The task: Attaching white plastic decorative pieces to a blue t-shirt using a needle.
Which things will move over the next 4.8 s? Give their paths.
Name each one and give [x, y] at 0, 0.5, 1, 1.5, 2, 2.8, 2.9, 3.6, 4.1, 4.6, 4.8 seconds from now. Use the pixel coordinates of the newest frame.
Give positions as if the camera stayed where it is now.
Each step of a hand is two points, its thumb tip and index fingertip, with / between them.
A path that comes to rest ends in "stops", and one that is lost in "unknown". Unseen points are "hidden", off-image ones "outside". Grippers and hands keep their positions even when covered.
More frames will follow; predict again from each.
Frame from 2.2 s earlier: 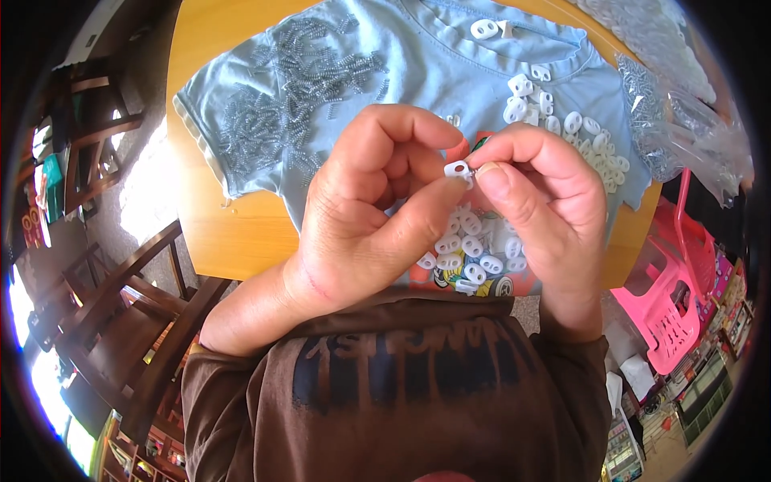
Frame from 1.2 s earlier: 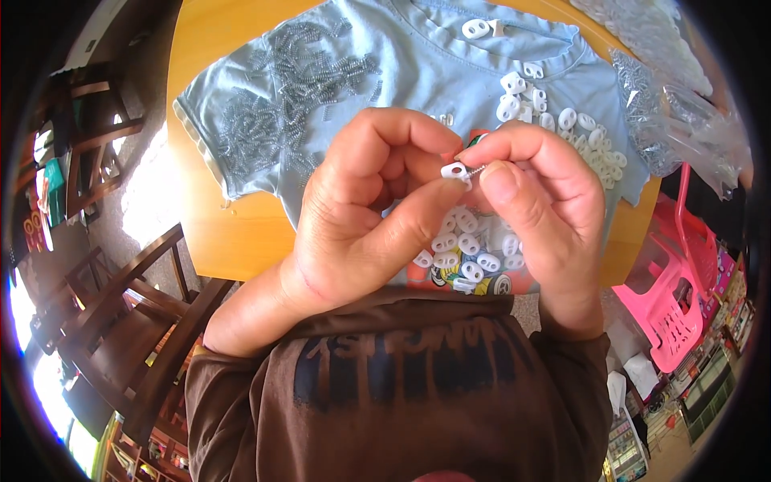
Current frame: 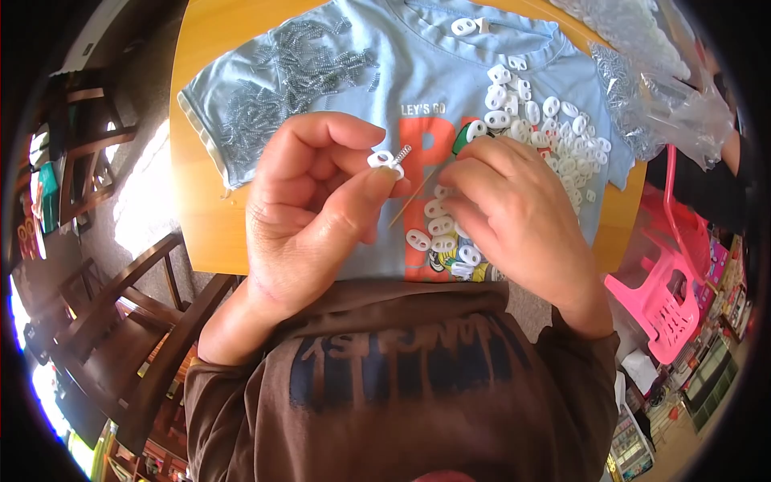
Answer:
white plastic cord-lock plunger: [384, 161] [398, 160] [446, 167] [451, 163] [450, 163] [448, 160] [448, 159] [443, 156] [449, 172] [425, 220] [427, 215]
small metal coil spring: [402, 153] [417, 152] [467, 162] [471, 163] [469, 163] hidden hidden hidden hidden hidden hidden
white oval cord-lock housing: hidden [477, 156] [494, 142] [486, 142] [487, 144] [472, 146] [472, 148] [464, 146] [466, 160] [438, 204] [441, 199]
left hand: [377, 171]/[366, 132] [395, 170]/[394, 134] [437, 194]/[451, 149] [442, 187]/[451, 137] [445, 180]/[447, 133] [445, 186]/[447, 140] [444, 183]/[446, 137] [443, 179]/[438, 134] [436, 197]/[430, 142] [417, 249]/[408, 178] [419, 247]/[410, 180]
right hand: [460, 201]/[460, 183] [488, 159]/[468, 132] [518, 128]/[482, 114] [513, 135]/[483, 116] [513, 137]/[484, 121] [484, 147]/[475, 127] [482, 149]/[474, 129] [478, 162]/[464, 116] [486, 180]/[462, 132] [460, 217]/[435, 171] [452, 217]/[438, 176]

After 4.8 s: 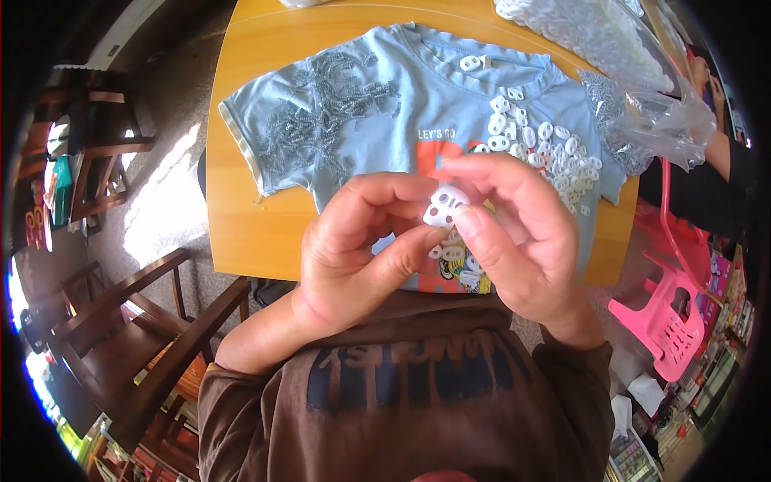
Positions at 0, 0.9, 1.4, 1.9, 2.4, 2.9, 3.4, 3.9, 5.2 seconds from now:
white plastic cord-lock plunger: [440, 214] [454, 173] [457, 170] [458, 177] [464, 182] [466, 182] [465, 187] [465, 187] [459, 185]
white oval cord-lock housing: [451, 201] [460, 163] [463, 161] [460, 167] [467, 174] [469, 175] [467, 177] [466, 180] [460, 178]
left hand: [432, 244]/[425, 187] [443, 197]/[431, 160] [438, 194]/[440, 155] [443, 199]/[444, 148] [446, 211]/[449, 170] [449, 210]/[449, 173] [446, 213]/[447, 171] [447, 220]/[444, 179] [445, 221]/[437, 176]
right hand: [460, 216]/[448, 180] [459, 191]/[457, 143] [462, 185]/[458, 141] [454, 200]/[453, 146] [461, 198]/[460, 158] [464, 196]/[464, 158] [458, 206]/[461, 153] [462, 204]/[456, 161] [453, 200]/[454, 153]

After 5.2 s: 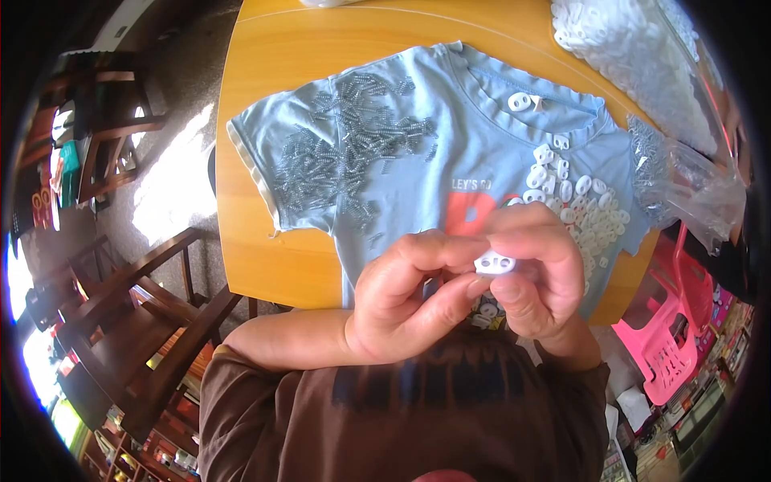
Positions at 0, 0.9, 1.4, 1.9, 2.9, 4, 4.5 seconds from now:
white plastic cord-lock plunger: [493, 269] [437, 371] [430, 361] [439, 335] hidden hidden hidden
white oval cord-lock housing: [495, 261] [439, 365] [431, 355] [441, 328] [442, 255] [425, 254] [429, 258]
left hand: [471, 297]/[472, 254] [419, 384]/[421, 352] [414, 372]/[411, 338] [428, 352]/[421, 317] [434, 287]/[427, 252] [416, 285]/[415, 246] [423, 288]/[413, 233]
right hand: [484, 285]/[495, 239] [431, 379]/[436, 361] [418, 377]/[418, 347] [432, 355]/[431, 316] [438, 275]/[437, 239] [441, 253]/[441, 241] [442, 265]/[434, 269]

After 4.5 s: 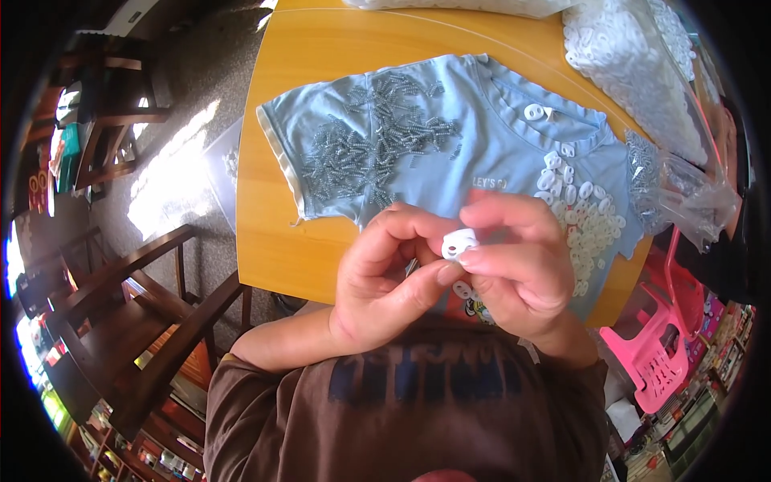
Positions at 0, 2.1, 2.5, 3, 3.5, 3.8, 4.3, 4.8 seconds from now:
white oval cord-lock housing: [459, 245] [438, 274] [437, 279] [435, 310] [497, 287] [509, 324] [450, 438] [470, 450]
left hand: [451, 274]/[445, 220] [409, 273]/[420, 233] [403, 265]/[426, 228] [404, 297]/[435, 267] [483, 277]/[506, 248] [500, 316]/[524, 288] [429, 436]/[444, 419] [442, 451]/[460, 438]
right hand: [468, 253]/[469, 251] [613, 31]/[553, 19] outside [627, 48]/[613, 48] [620, 0]/[614, 12] unknown

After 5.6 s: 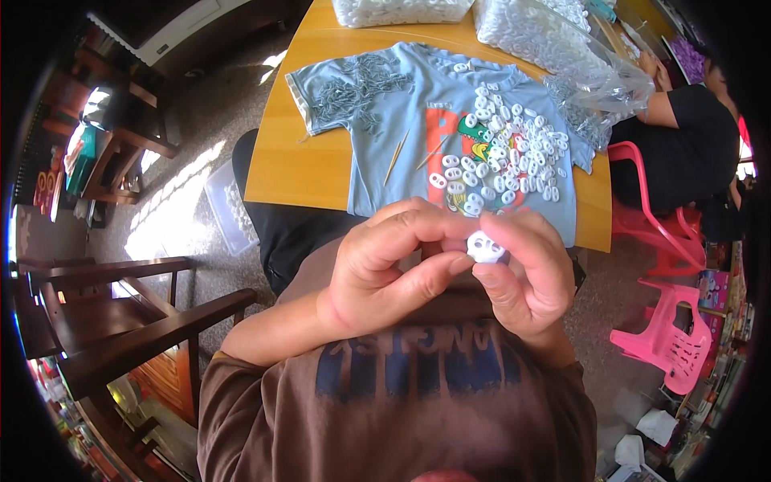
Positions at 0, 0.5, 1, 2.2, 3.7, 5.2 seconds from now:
left hand: [459, 267]/[467, 230] [457, 275]/[463, 237] [457, 275]/[459, 240] [449, 269]/[456, 245] [455, 275]/[463, 244] [179, 181]/[179, 177]
right hand: [471, 264]/[486, 215] [467, 271]/[476, 226] [465, 271]/[474, 224] [467, 265]/[469, 223] [497, 275]/[475, 221] [529, 178]/[527, 162]

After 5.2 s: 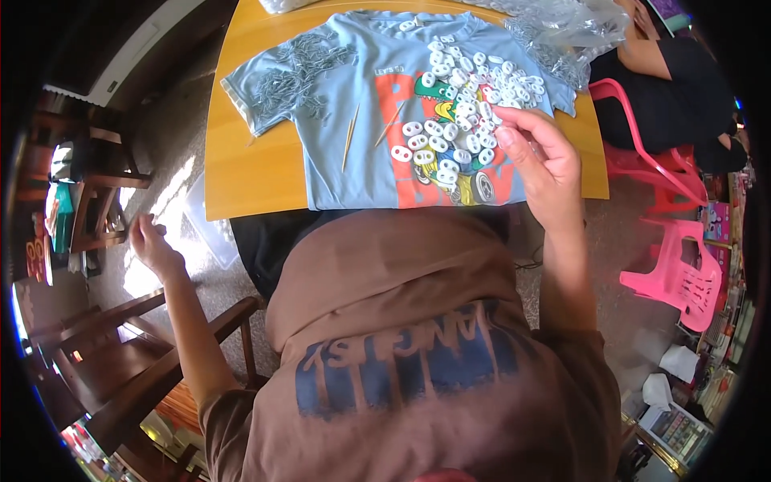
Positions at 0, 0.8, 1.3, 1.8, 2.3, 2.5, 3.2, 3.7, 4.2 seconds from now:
small metal coil spring: hidden hidden hidden hidden [353, 67] [353, 67] [338, 61] [336, 69] hidden
left hand: [148, 215]/[147, 211] [391, 166]/[396, 148] [385, 157]/[395, 127] [369, 155]/[377, 118] [371, 150]/[377, 115] [354, 119]/[355, 92] [332, 86]/[329, 65] [329, 87]/[319, 70] [323, 84]/[317, 68]
right hand: [504, 133]/[499, 114] [469, 78]/[463, 65] [413, 58]/[412, 46] [378, 69]/[371, 60] [365, 65]/[369, 54] [368, 63]/[369, 55] [344, 42]/[344, 54] [345, 59]/[335, 63] [355, 41]/[348, 49]

